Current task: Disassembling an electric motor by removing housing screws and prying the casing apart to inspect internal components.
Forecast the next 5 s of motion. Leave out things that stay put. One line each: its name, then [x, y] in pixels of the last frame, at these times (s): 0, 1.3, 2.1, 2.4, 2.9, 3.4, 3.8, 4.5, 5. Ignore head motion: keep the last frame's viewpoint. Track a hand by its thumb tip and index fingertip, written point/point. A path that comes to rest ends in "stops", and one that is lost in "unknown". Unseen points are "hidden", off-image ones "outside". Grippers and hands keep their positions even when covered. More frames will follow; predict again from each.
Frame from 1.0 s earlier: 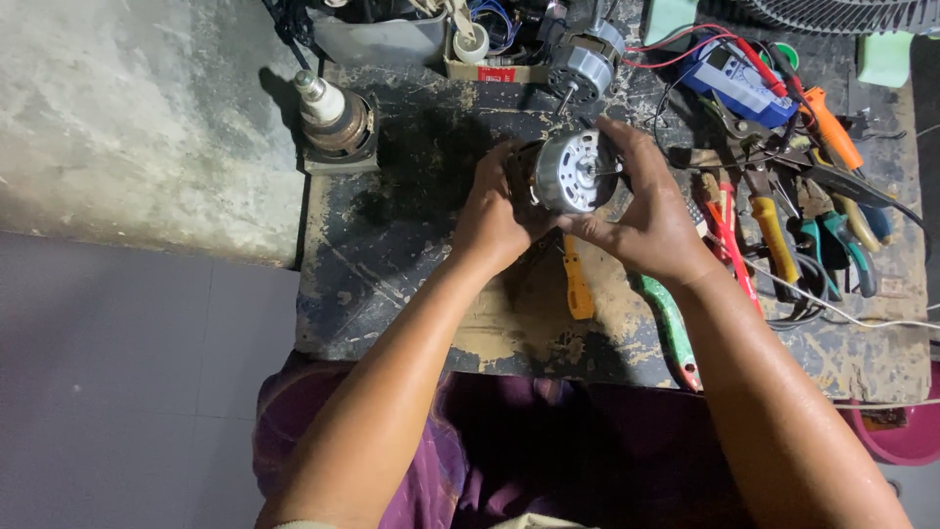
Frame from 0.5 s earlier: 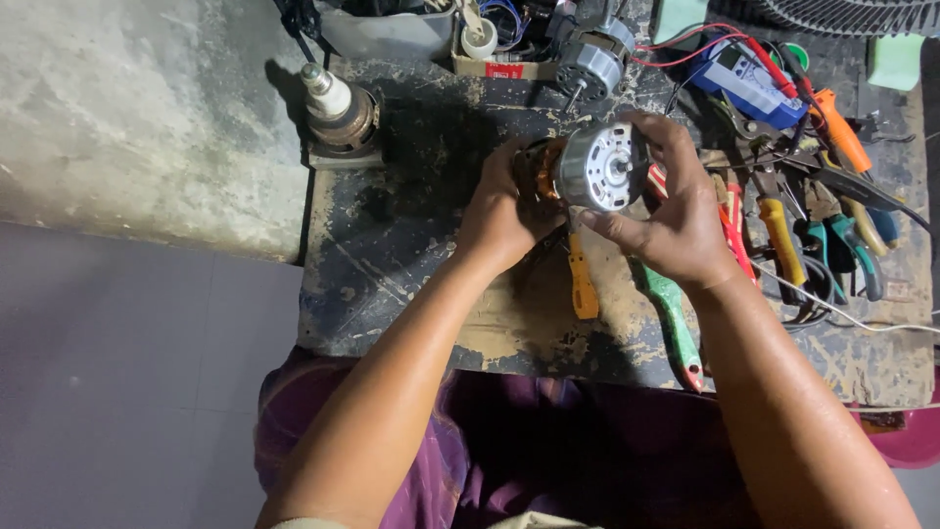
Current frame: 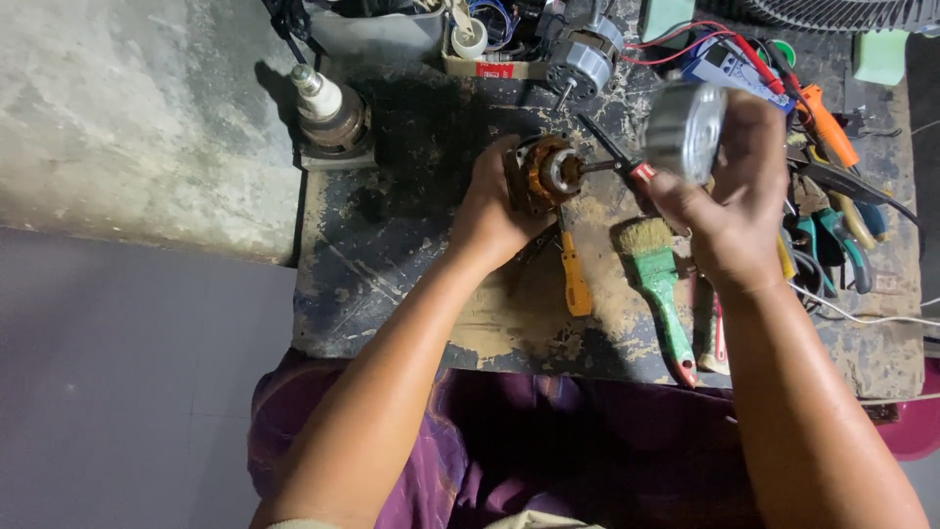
silver perforated motor end cover: [684, 132] hidden hidden [420, 220] stops
left hand: [553, 215]/[515, 142] [452, 243]/[460, 188] [482, 239]/[466, 156] [529, 232]/[518, 135] [513, 218]/[516, 140] [506, 216]/[514, 136] stops
right hand: [667, 182]/[723, 109] [476, 266]/[459, 199] [615, 216]/[609, 206] [545, 231]/[593, 183] [521, 214]/[579, 189] [524, 214]/[579, 187] [528, 215]/[588, 191] [526, 213]/[581, 171] [513, 202]/[563, 164]

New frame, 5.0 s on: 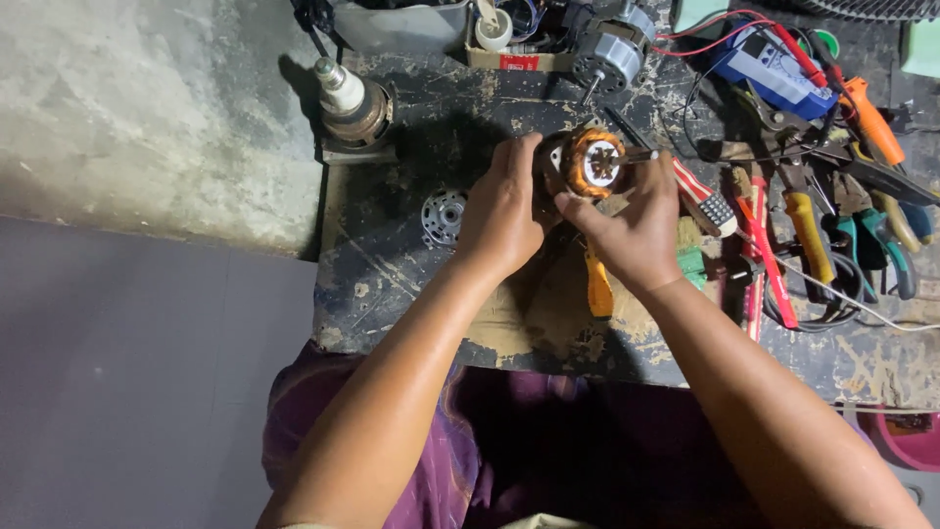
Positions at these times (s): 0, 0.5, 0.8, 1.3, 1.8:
stator with copper windings: [587, 163] [609, 156] [632, 145] [717, 136] [715, 177]
rotor and shaft with end housing: [595, 163] [575, 165] [566, 169] [577, 169] [576, 168]
left hand: [530, 209]/[539, 137] [538, 215]/[530, 139] [549, 216]/[532, 141] [555, 210]/[533, 133] [501, 206]/[482, 109]
right hand: [540, 199]/[592, 161] [583, 194]/[641, 152] [601, 185]/[667, 143] [716, 177]/[713, 135] [733, 226]/[695, 162]

